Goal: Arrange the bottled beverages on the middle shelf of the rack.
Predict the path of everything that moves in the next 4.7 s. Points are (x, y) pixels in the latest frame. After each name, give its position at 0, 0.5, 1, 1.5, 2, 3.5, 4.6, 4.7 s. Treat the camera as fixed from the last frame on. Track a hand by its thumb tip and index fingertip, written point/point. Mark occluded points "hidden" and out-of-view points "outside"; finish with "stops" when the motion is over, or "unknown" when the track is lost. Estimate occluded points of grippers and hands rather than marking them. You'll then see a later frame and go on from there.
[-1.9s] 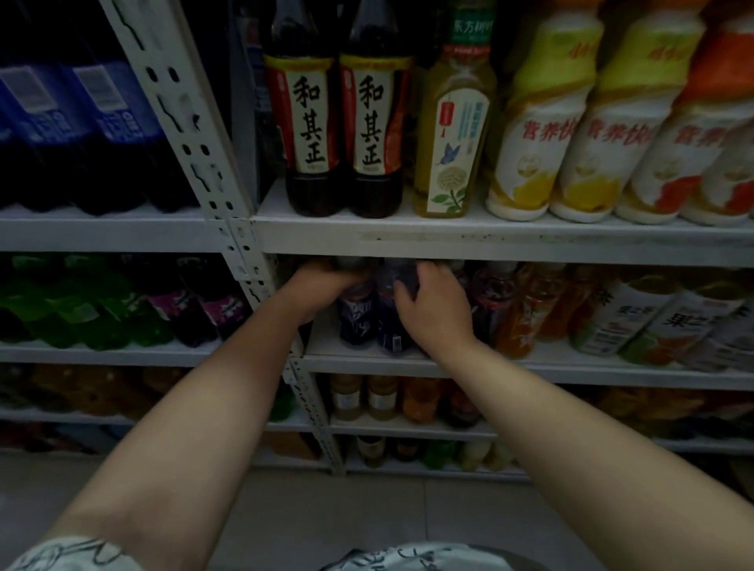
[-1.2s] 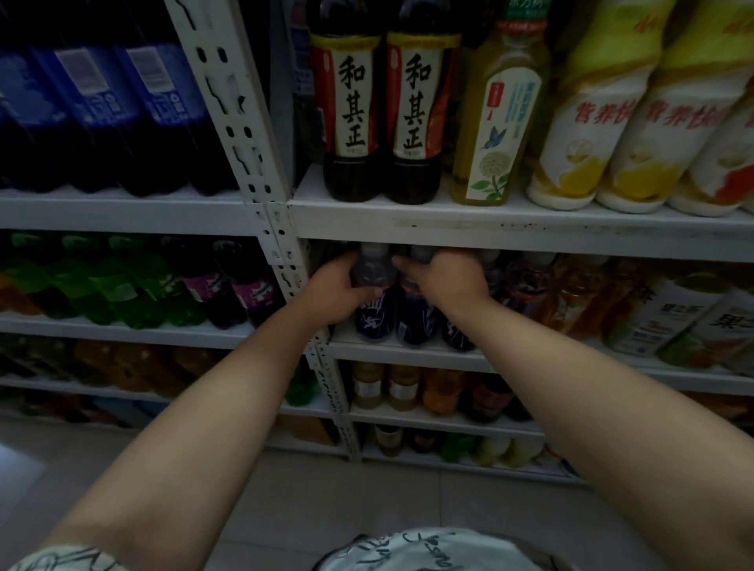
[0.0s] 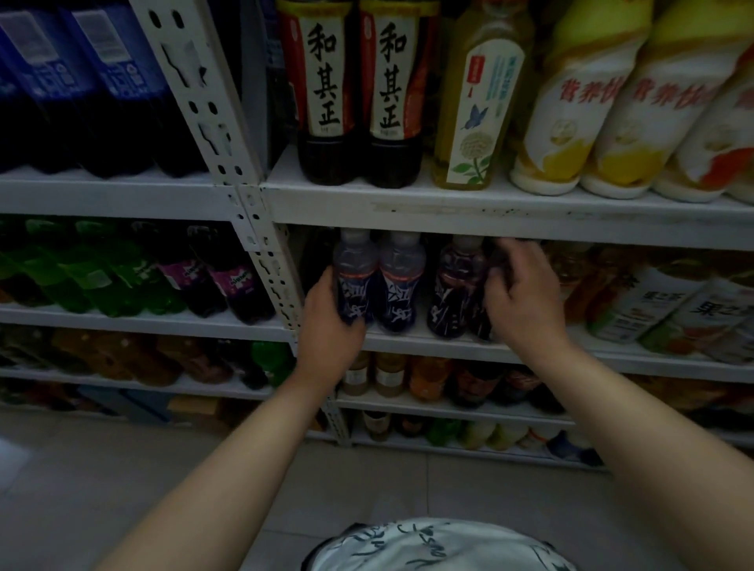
purple sports drink bottle: (489, 294) (491, 318) (491, 318) (505, 290) (496, 291) (493, 278) (484, 284) (484, 284)
orange sports drink bottle: (570, 277) (570, 277) (570, 277) (570, 277) (570, 277) (592, 296) (585, 295) (581, 295)
orange sports drink bottle: (594, 284) (594, 284) (594, 284) hidden hidden hidden (618, 303) (617, 310)
left hand: (365, 307)/(336, 261) (474, 344)/(433, 299) (473, 348)/(444, 303) (474, 312)/(436, 283) (458, 308)/(432, 295) (524, 301)/(518, 284) (575, 281)/(552, 248) (570, 281)/(547, 250)
right hand: (490, 266)/(488, 238) (438, 258)/(456, 245) (454, 255)/(459, 239) (511, 264)/(525, 251) (501, 258)/(508, 239) (559, 261)/(566, 252) (624, 253)/(632, 244) (619, 254)/(633, 244)

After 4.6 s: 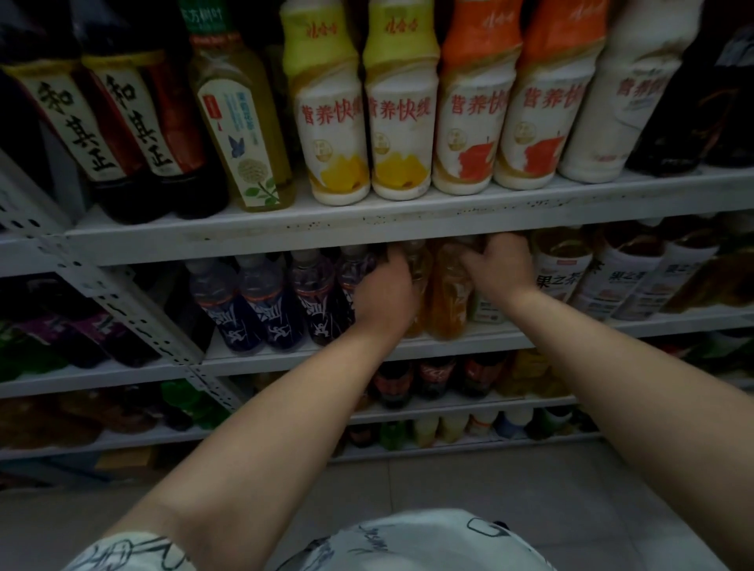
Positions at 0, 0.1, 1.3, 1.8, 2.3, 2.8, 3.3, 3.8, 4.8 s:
yellow fruit tea bottle, white-green label: (489, 300) (489, 300) (489, 300) (511, 284) (519, 284) (524, 284) (523, 272) (512, 276) (508, 280)
yellow fruit tea bottle, white-green label: (560, 268) (560, 268) (564, 261) (541, 279) (549, 279) (555, 280) (548, 278) (550, 277) (554, 278)
left hand: (419, 275)/(394, 248) (414, 277)/(391, 250) (427, 312)/(413, 261) (528, 260)/(513, 245) (541, 263)/(522, 234) (553, 257)/(530, 234) (541, 231)/(517, 246) (522, 267)/(501, 246) (518, 273)/(502, 245)
right hand: (446, 245)/(459, 234) (441, 246)/(460, 235) (538, 263)/(538, 242) (560, 251)/(575, 233) (581, 247)/(575, 223) (564, 268)/(571, 236) (564, 257)/(576, 239) (570, 266)/(571, 236) (567, 272)/(562, 238)

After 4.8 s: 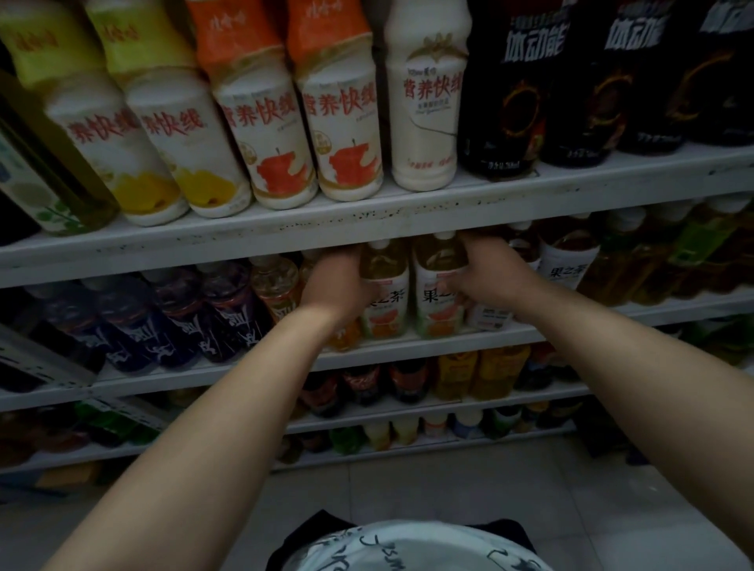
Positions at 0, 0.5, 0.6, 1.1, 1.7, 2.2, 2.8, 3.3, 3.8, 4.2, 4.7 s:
dark fruit tea bottle, white-pink label: (507, 280) (507, 280) (507, 280) (507, 280) (509, 276) (504, 278) (495, 279) (493, 278) (492, 278) (490, 278) (510, 267)
dark fruit tea bottle, white-pink label: (565, 259) (565, 259) (565, 259) (565, 259) (565, 259) (565, 259) (565, 272) (565, 271) (566, 271) (560, 273) (558, 272)
left hand: (385, 285)/(373, 256) (388, 285)/(374, 242) (387, 283)/(374, 240) (385, 289)/(359, 257) (559, 324)/(507, 291) (547, 332)/(497, 297) (537, 332)/(477, 298) (552, 333)/(488, 306) (545, 324)/(495, 303) (530, 327)/(495, 305) (533, 293)/(503, 247)
right hand: (435, 282)/(435, 245) (430, 280)/(437, 240) (431, 281)/(438, 238) (483, 281)/(481, 244) (522, 237)/(514, 234) (502, 226)/(537, 253) (561, 229)/(593, 224) (565, 222)/(570, 223) (564, 217)/(566, 209) (540, 246)/(558, 229) (551, 263)/(558, 222)

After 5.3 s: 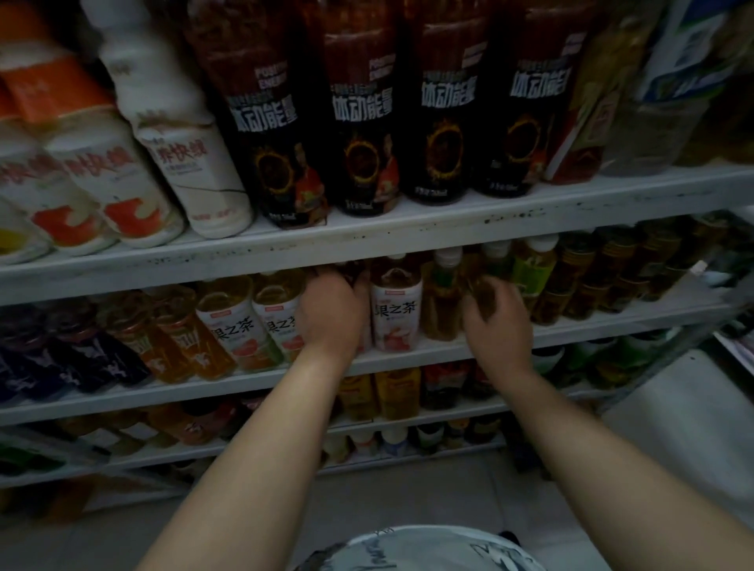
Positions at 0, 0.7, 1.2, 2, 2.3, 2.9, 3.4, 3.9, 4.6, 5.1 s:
small tea bottle, green neck band: (489, 277) (489, 277) (489, 277) hidden hidden (485, 289) (480, 289) (479, 291) stops
left hand: (365, 266)/(342, 282) (391, 322)/(376, 295) (428, 350)/(421, 333) (456, 366)/(453, 333) (472, 368)/(462, 337) (466, 361)/(453, 322) (457, 357)/(442, 314) (451, 357)/(441, 316) (450, 356)/(439, 315) (454, 362)/(443, 322)
right hand: (469, 295)/(478, 279) (425, 274)/(446, 250) (436, 277)/(444, 258) (437, 276)/(430, 254) (439, 270)/(435, 261) (476, 254)/(501, 255) (483, 266)/(498, 272) (480, 264)/(491, 267) (490, 282)/(478, 273) (493, 263)/(482, 257)

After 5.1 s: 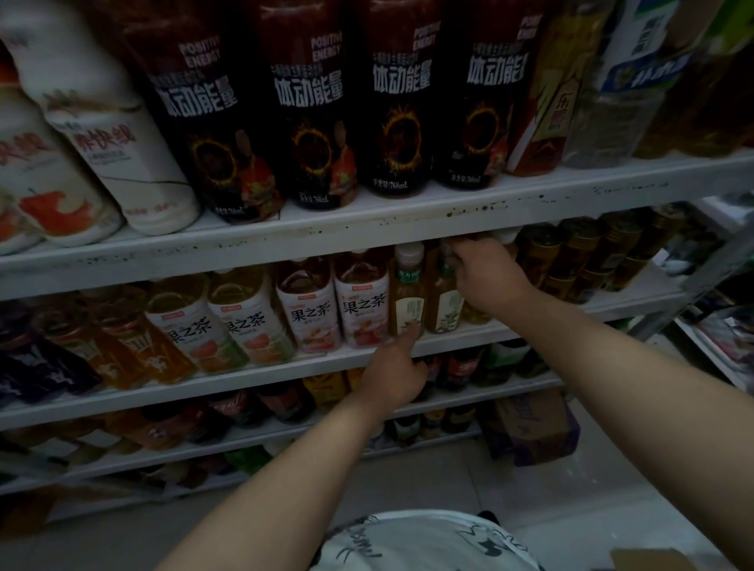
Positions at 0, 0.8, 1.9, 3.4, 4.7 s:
stack of two gold cans: (536, 253) (536, 253) (536, 253) (530, 268) (529, 269)
left hand: (422, 358)/(412, 317) (512, 315)/(492, 277) (500, 316)/(493, 279) (535, 297)/(508, 297) (526, 301)/(505, 301)
right hand: (459, 256)/(448, 251) (502, 313)/(509, 274) (493, 332)/(498, 296) (584, 288)/(597, 263) (582, 288)/(598, 257)

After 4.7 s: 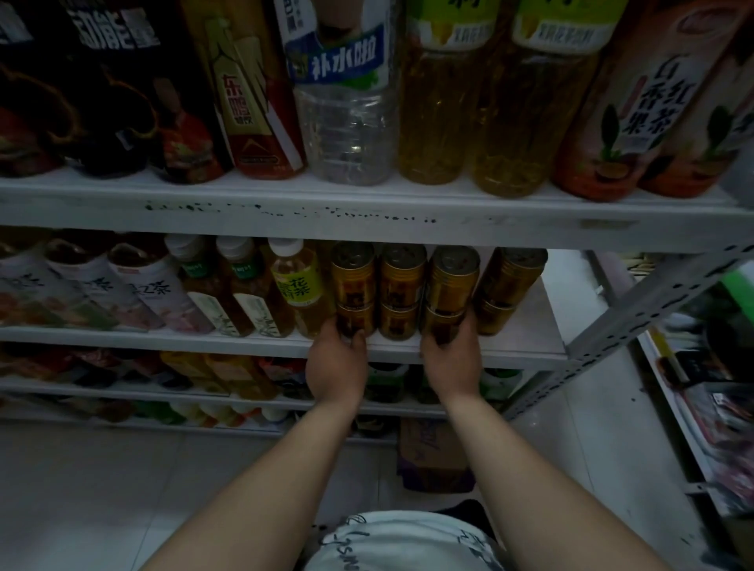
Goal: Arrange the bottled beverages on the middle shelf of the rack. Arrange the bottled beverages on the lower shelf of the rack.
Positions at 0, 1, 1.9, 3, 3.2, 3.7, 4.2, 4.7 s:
stack of two gold cans: (507, 290) (507, 290) (509, 294) (494, 297) (495, 301) (494, 293) stops
large green tea bottle: (500, 386) (500, 386) (500, 386) (500, 386) (500, 386) (500, 386) (500, 386) (477, 394)
left hand: (356, 325)/(340, 320) (354, 326)/(340, 322) (350, 332)/(339, 321) (349, 335)/(342, 321) (354, 341)/(345, 318) (361, 385)/(361, 364) (441, 404)/(424, 370) (456, 398)/(425, 369)
right hand: (421, 325)/(457, 294) (422, 326)/(458, 304) (474, 323)/(498, 287) (480, 336)/(499, 301) (468, 334)/(494, 296) (501, 346)/(518, 326) (473, 400)/(514, 384) (462, 383)/(512, 377)

